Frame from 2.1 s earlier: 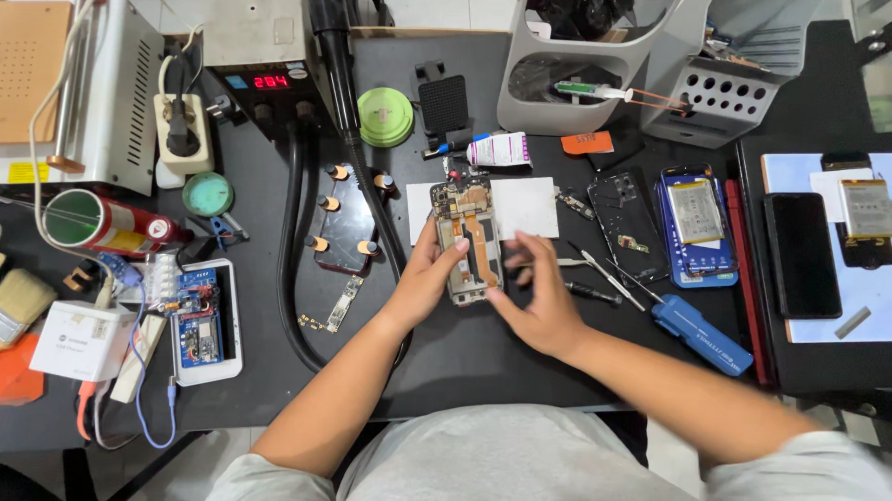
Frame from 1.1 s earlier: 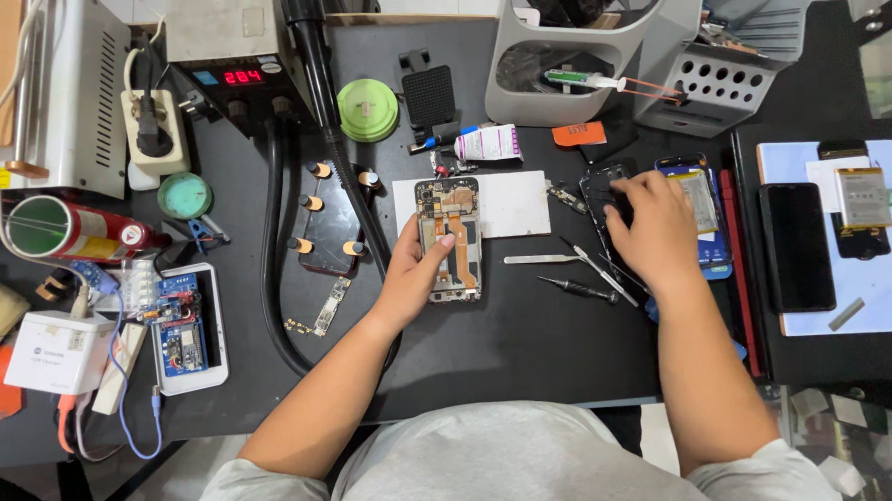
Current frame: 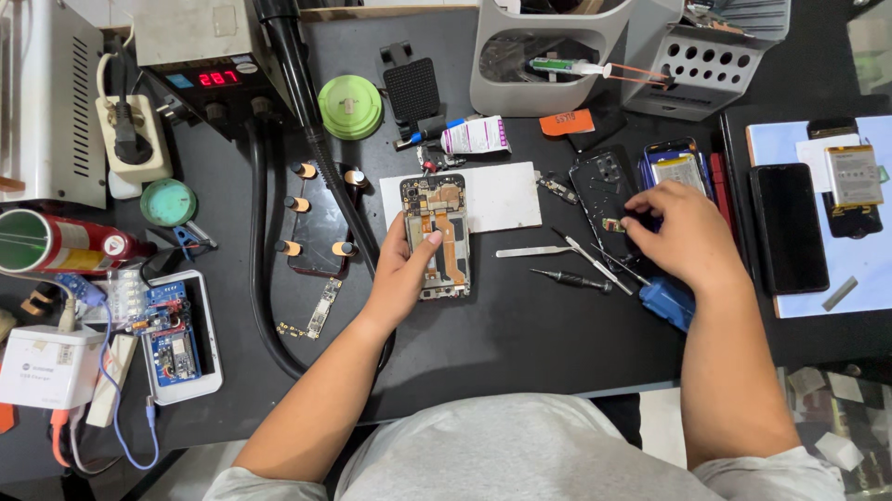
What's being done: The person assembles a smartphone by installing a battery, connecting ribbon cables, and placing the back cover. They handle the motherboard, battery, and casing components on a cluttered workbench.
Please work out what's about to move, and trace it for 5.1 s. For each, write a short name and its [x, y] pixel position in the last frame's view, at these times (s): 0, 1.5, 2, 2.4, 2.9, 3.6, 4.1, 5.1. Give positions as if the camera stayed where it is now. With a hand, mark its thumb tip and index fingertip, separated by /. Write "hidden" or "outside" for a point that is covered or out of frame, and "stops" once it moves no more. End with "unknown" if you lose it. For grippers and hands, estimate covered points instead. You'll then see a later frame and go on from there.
opened phone chassis with orange ribbon cables: [438, 237] [440, 238] [441, 238] [440, 236] [448, 239] [441, 238] [439, 239] [418, 236]
small black speaker bracket: [556, 188] [556, 188] [556, 188] [556, 188] [550, 190] [556, 201] [568, 195] [498, 208]
left hand: [439, 231]/[439, 203] [441, 230]/[442, 201] [442, 230]/[441, 199] [444, 229]/[441, 195] [451, 232]/[452, 206] [442, 230]/[439, 197] [442, 229]/[440, 194] [419, 223]/[418, 196]
right hand: [624, 223]/[630, 206] [630, 234]/[633, 221] [623, 226]/[630, 205] [562, 209]/[570, 195] [552, 209]/[554, 191] [562, 214]/[566, 196] [563, 195]/[568, 174] [506, 211]/[514, 198]

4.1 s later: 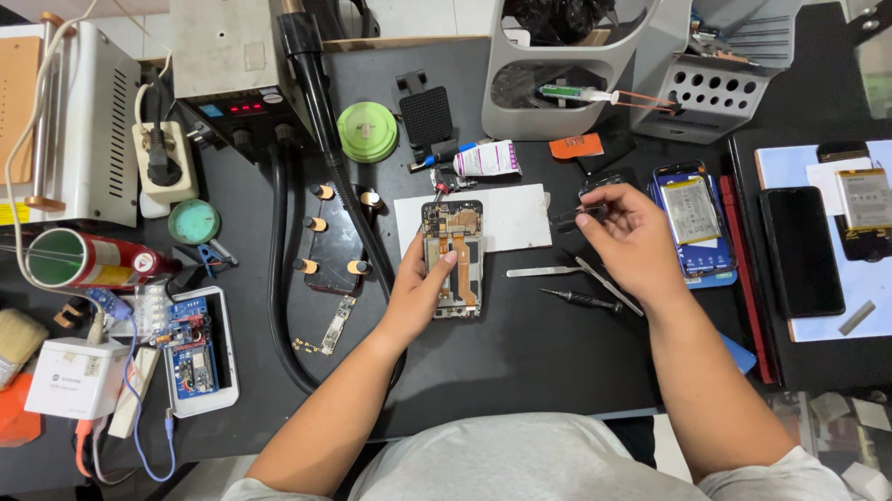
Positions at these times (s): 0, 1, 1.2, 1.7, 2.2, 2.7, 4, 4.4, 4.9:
opened phone chassis with orange ribbon cables: [453, 259] [433, 256] [433, 253] [436, 251] [443, 253] [444, 253] [420, 243] stops
small black speaker bracket: [580, 217] [512, 229] [521, 233] [499, 221] [500, 228] stops
black motherboard cover with graphite flap: [477, 181] [477, 181] [477, 181] [477, 181] [477, 181] [477, 181] [477, 181] [477, 181] [445, 160]
left hand: [456, 249]/[455, 215] [434, 243]/[433, 217] [431, 238]/[423, 210] [433, 236]/[415, 201] [441, 238]/[426, 203] [445, 240]/[429, 204] [396, 235]/[400, 203] [396, 229]/[400, 196] [397, 227]/[403, 196]
right hand: [575, 216]/[580, 196] [519, 232]/[527, 219] [532, 241]/[538, 232] [517, 241]/[518, 235] [525, 246]/[529, 241] [551, 225]/[542, 216] [558, 214]/[559, 200] [479, 168]/[464, 151] [443, 166]/[426, 125]

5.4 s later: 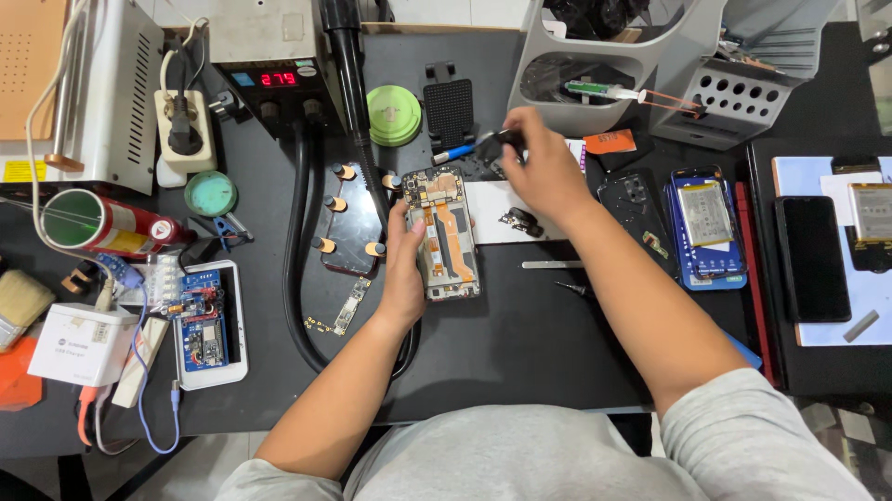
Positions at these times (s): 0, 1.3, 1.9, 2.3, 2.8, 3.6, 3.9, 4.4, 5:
opened phone chassis with orange ribbon cables: [442, 232] [437, 236] [446, 237] [467, 239] [483, 230] [481, 234] [484, 232] [495, 224] [495, 234]
black motherboard cover with graphite flap: [499, 147] [512, 218] [503, 237] [491, 234] [504, 217] [504, 223] [509, 220] [512, 213] [504, 234]
left hand: [421, 213]/[424, 184] [442, 222]/[417, 186] [453, 229]/[427, 188] [474, 236]/[454, 189] [429, 439]/[410, 436] [455, 394]/[467, 366] [451, 405]/[461, 378] [383, 472]/[383, 457] [469, 184]/[499, 184]
right hand: [493, 141]/[498, 111] [514, 242]/[522, 241] [499, 243]/[510, 234] [494, 220]/[488, 211] [509, 204]/[505, 203] [502, 210]/[501, 209] [505, 209]/[504, 206] [515, 203]/[514, 202] [512, 202]/[513, 203]

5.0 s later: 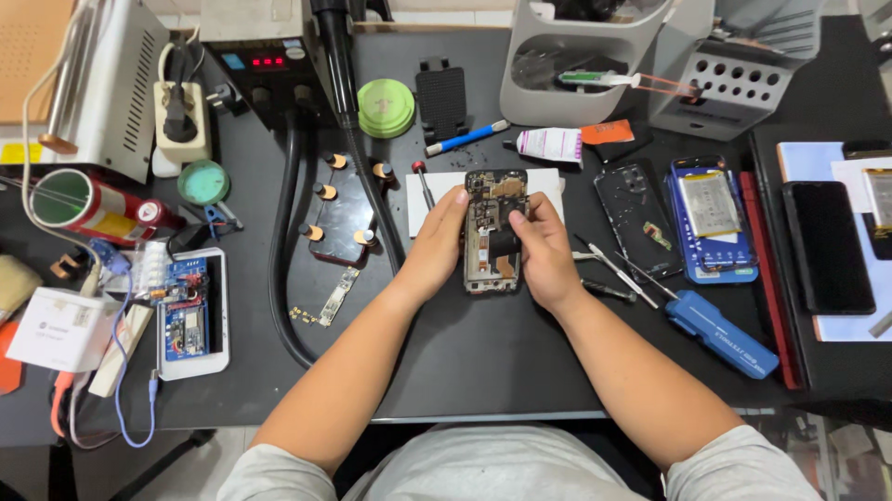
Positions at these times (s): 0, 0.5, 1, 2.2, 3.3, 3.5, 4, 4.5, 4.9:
opened phone chassis with orange ribbon cables: [493, 231] [461, 221] [422, 200] [405, 194] [491, 216] [472, 218] [468, 236] [477, 259] [479, 265]
small green circuit board with red cap: [655, 234] [655, 234] [655, 234] [655, 234] [656, 234] [656, 234] [662, 215] [501, 200] [497, 207]
black motherboard cover with graphite flap: [499, 223] [528, 207] [495, 219] [475, 214] hidden hidden hidden [444, 211] [444, 211]
left hand: [466, 179]/[498, 181] [429, 178]/[462, 172] [354, 176]/[414, 143] [342, 180]/[394, 139] [482, 225]/[488, 208] [479, 230]/[479, 180] [451, 190]/[490, 185] [471, 211]/[505, 210] [480, 220]/[508, 219]
right hand: [510, 198]/[511, 200] [558, 199]/[556, 200] [504, 229]/[500, 215] [480, 247]/[486, 218] [634, 215]/[650, 206] [660, 250]/[670, 234] [675, 216]/[678, 213] [520, 214]/[522, 200] [521, 217]/[522, 203]

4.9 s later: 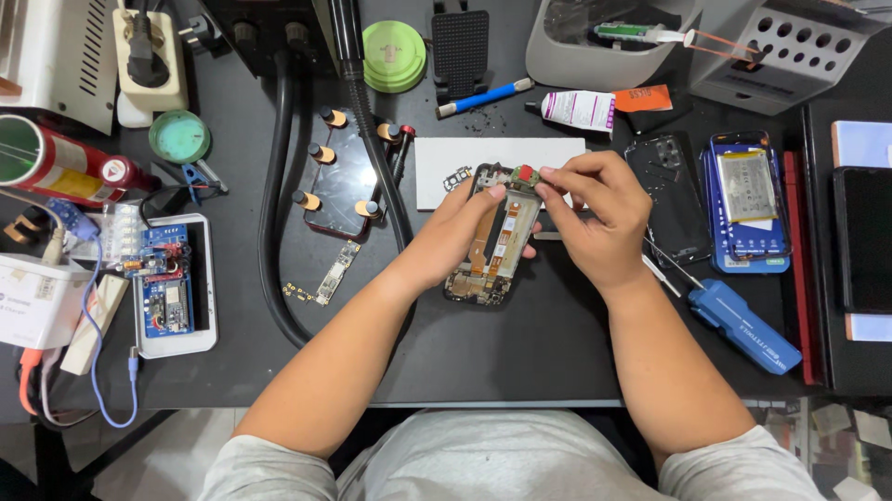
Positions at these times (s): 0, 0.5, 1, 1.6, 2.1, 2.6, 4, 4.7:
opened phone chassis with orange ribbon cables: [493, 237] [496, 241] [493, 244] [491, 247] [491, 251] [490, 253] [494, 261] [492, 263]
small green circuit board with red cap: [525, 177] [512, 186] [503, 189] [508, 191] [505, 190] [509, 189] [513, 201] [510, 198]
left hand: [498, 188]/[527, 187] [505, 194]/[533, 192] [507, 201]/[528, 195] [507, 203]/[532, 196] [503, 202]/[529, 198] [475, 181]/[533, 210] [503, 199]/[532, 210] [495, 191]/[527, 211]
right hand: [543, 187]/[547, 171] [534, 199]/[530, 187] [532, 207]/[519, 187] [536, 207]/[523, 191] [533, 215]/[509, 189] [528, 203]/[522, 186] [529, 207]/[521, 200] [524, 207]/[524, 195]

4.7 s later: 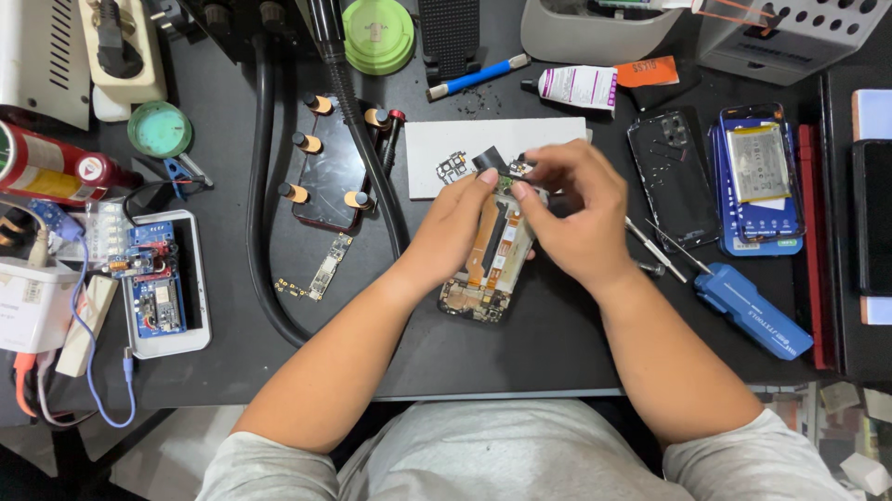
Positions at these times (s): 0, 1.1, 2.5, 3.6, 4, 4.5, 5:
opened phone chassis with orange ribbon cables: [489, 249] [483, 240] [511, 236] [514, 251] stops
small green circuit board with red cap: [506, 182] [489, 176] [509, 187] [516, 196] stops
left hand: [491, 174]/[525, 194] [487, 188]/[512, 184] [481, 182]/[532, 183] [487, 206]/[528, 191] [487, 198]/[521, 194] [492, 195]/[520, 189] [497, 197]/[518, 191]
right hand: [521, 190]/[521, 178] [515, 190]/[514, 175] [502, 201]/[519, 167] [508, 209]/[527, 188] stops

